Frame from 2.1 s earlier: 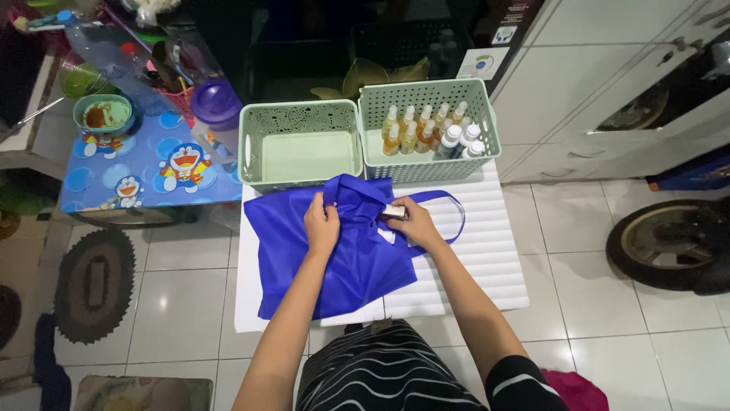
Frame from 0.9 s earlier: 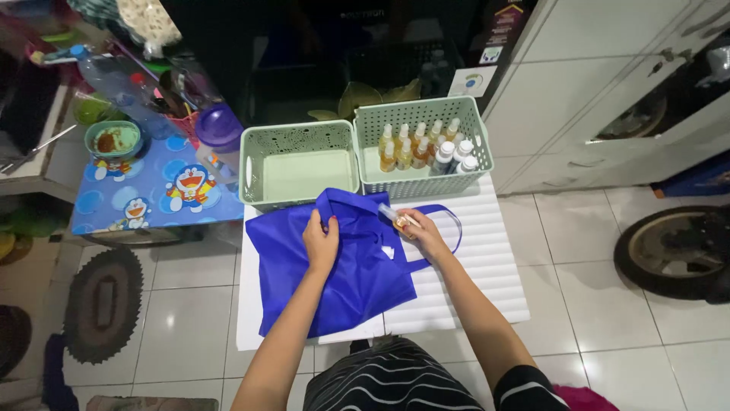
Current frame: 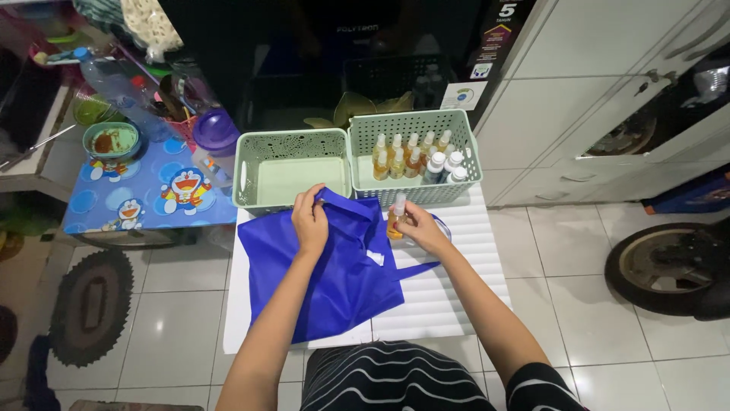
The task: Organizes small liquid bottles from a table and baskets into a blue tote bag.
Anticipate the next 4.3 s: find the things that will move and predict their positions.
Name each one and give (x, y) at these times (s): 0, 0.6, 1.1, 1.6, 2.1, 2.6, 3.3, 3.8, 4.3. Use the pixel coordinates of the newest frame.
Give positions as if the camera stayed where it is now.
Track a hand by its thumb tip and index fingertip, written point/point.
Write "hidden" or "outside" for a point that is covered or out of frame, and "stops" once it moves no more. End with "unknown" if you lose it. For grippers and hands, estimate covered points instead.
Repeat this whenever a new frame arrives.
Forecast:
blue tote bag: (324, 267) (325, 258) (322, 250) (318, 243) (320, 238) (321, 235) stops
amber spray bottle: (396, 219) (405, 192) (401, 167) (384, 144) (373, 136) (367, 138) (371, 147) stops
left hand: (316, 203)/(321, 185) (332, 183)/(331, 175) (341, 166)/(337, 162) (340, 150)/(338, 149) (344, 146)/(342, 149) stops
right hand: (396, 226)/(390, 209) (407, 188)/(399, 180) (402, 153)/(398, 142) (380, 119)/(381, 114) (365, 109)/(371, 102) (361, 109)/(364, 100) (365, 117)/(369, 113) stops

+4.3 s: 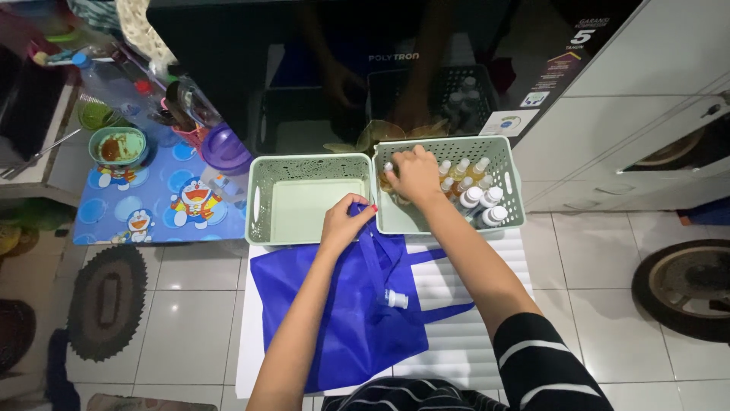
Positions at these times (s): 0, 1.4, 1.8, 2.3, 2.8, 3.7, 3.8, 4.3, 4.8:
blue tote bag: (342, 313) (336, 328) (340, 344) (345, 358) (348, 359) (351, 356) (350, 356) stops
blue-labelled bottle with white cap: (395, 299) (395, 299) (395, 299) (395, 299) (395, 299) (398, 306) (399, 306) (406, 299) (416, 288)
left hand: (375, 209)/(364, 206) (350, 231)/(356, 219) (351, 266)/(361, 258) (380, 317)/(356, 295) (385, 327)/(356, 299) (387, 334)/(376, 297) (386, 334)/(376, 297) (380, 329)/(372, 297) (376, 326)/(376, 308)
right hand: (389, 173)/(397, 162) (418, 209)/(412, 203) (431, 248)/(423, 240) (436, 296)/(430, 289) (410, 341)/(410, 319) (402, 345)/(396, 322) (404, 347)/(397, 325) (418, 336)/(413, 318) (435, 316)/(435, 300)

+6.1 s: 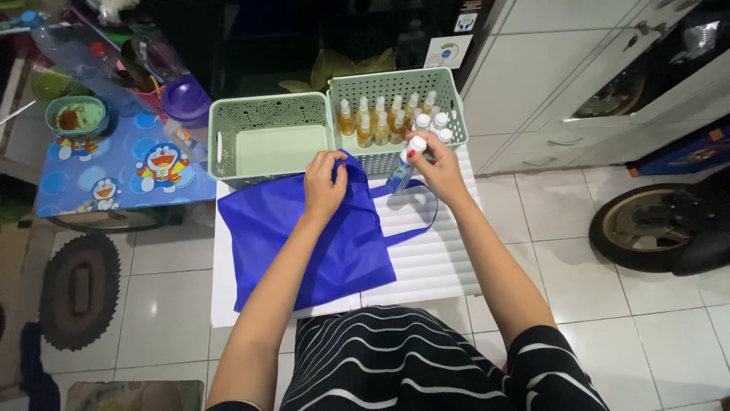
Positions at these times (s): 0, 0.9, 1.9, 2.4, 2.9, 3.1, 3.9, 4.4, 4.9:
blue tote bag: (310, 237) (313, 228) (318, 222) (319, 223) (320, 223) (320, 223) (318, 227) (314, 233) (309, 240)
blue-labelled bottle with white cap: (405, 167) (431, 111) (431, 120) (432, 126) (428, 133) (427, 134) (427, 136) (428, 139) (421, 144)
left hand: (342, 167)/(343, 158) (358, 139)/(363, 132) (358, 136)/(362, 129) (360, 137)/(364, 130) (362, 139)/(365, 131) (362, 139)/(365, 132) (362, 142)/(365, 135) (356, 147)/(360, 140) (330, 169)/(334, 162)
right hand: (408, 154)/(408, 139) (438, 95)/(440, 79) (430, 109)/(433, 97) (427, 122)/(432, 109) (424, 133)/(433, 115) (427, 133)/(431, 117) (424, 135)/(434, 122) (425, 137)/(426, 125) (405, 158)/(402, 149)

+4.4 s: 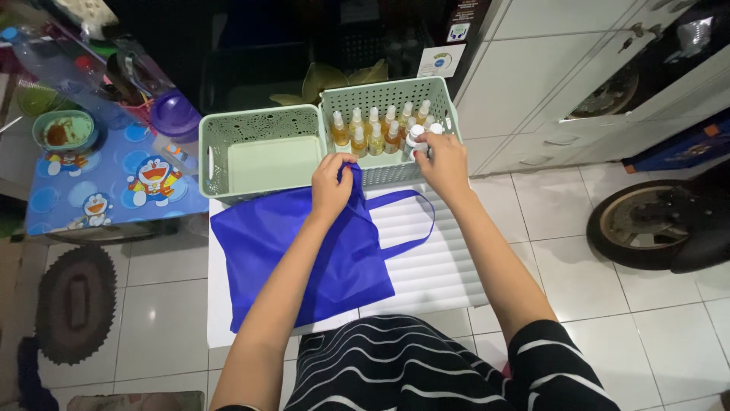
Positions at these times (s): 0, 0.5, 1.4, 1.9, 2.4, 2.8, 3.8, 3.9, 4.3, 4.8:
blue tote bag: (306, 256) (300, 263) (289, 278) (268, 280) (272, 275) (282, 271) (275, 276) (272, 278) (263, 280) (257, 279)
left hand: (346, 167)/(351, 160) (320, 190)/(325, 183) (288, 240)/(290, 230) (255, 262)/(257, 245) (217, 256)/(197, 244) (212, 254)/(222, 252) (226, 245)/(238, 237) (223, 243)/(233, 234) (215, 238)/(228, 234) (208, 222)/(218, 222)
right hand: (417, 154)/(418, 143) (397, 178)/(394, 169) (330, 226)/(325, 220) (281, 256)/(273, 251) (237, 296)/(241, 267) (241, 291)/(246, 274) (247, 282)/(251, 280) (251, 280)/(255, 279) (266, 272)/(269, 273) (268, 261)/(271, 263)

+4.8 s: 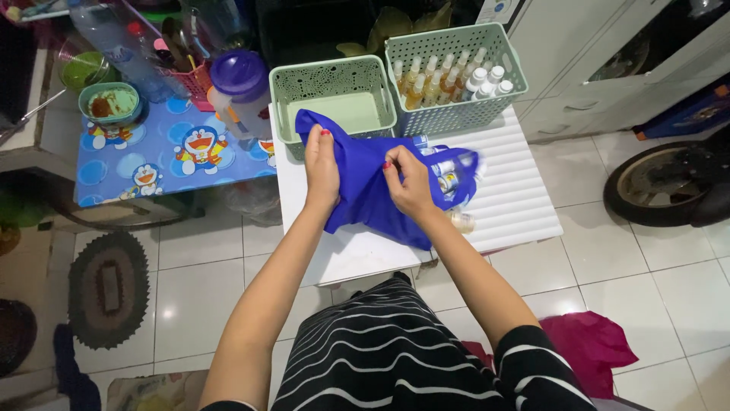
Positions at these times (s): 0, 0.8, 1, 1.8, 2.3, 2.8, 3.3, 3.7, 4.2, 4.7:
blue tote bag: (374, 183) (362, 192) (362, 194) (350, 193) (347, 197) (351, 194) (358, 198) (352, 198) (350, 194) (351, 189)
pale yellow spray bottle: (461, 221) (461, 221) (461, 221) (461, 221) (461, 221) (481, 214) (504, 204) (513, 198) (525, 177) (535, 146)
left hand: (327, 131)/(336, 132) (305, 145)/(289, 127) (338, 154)/(326, 128) (416, 191)/(417, 165) (441, 228)/(447, 200) (456, 238)/(461, 199) (472, 225)/(471, 187) (477, 221)/(471, 185) (484, 203)/(475, 172) (479, 173)/(471, 147)
right hand: (387, 163)/(390, 164) (390, 179)/(388, 170) (392, 178)/(389, 170) (443, 192)/(441, 186) (462, 217)/(462, 210) (478, 221)/(479, 213) (490, 220)/(485, 203) (504, 215)/(497, 197) (512, 194)/(504, 182) (517, 150)/(510, 147)

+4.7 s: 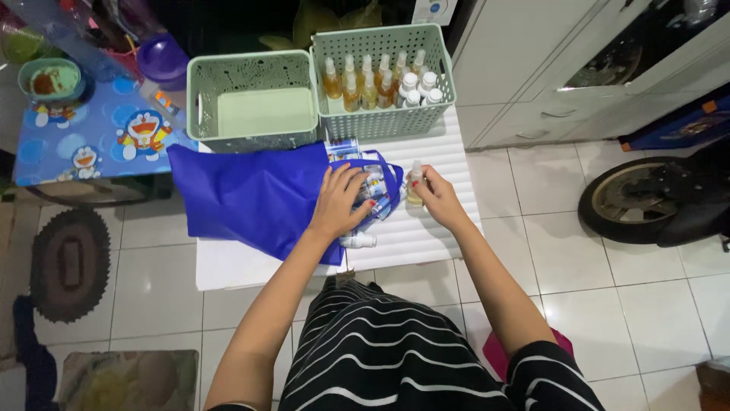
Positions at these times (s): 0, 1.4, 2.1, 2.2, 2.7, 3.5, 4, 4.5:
blue tote bag: (265, 200) (266, 184) stops
pale yellow spray bottle: (415, 186) (361, 55) (332, 13) (325, 10) (310, 21) (317, 45) stops
left hand: (370, 204)/(365, 174) (314, 98)/(307, 67) (305, 67)/(301, 38) (305, 68)/(299, 36) (304, 66)/(299, 31) (306, 68)/(300, 31) (306, 67)/(300, 32) (306, 71)/(300, 37)
right hand: (414, 182)/(410, 177) (367, 56)/(370, 48) (337, 12)/(339, 3) (330, 8)/(335, 0) (311, 17)/(313, 6) (317, 40)/(317, 29) (317, 46)/(314, 30) (317, 29)/(314, 20)

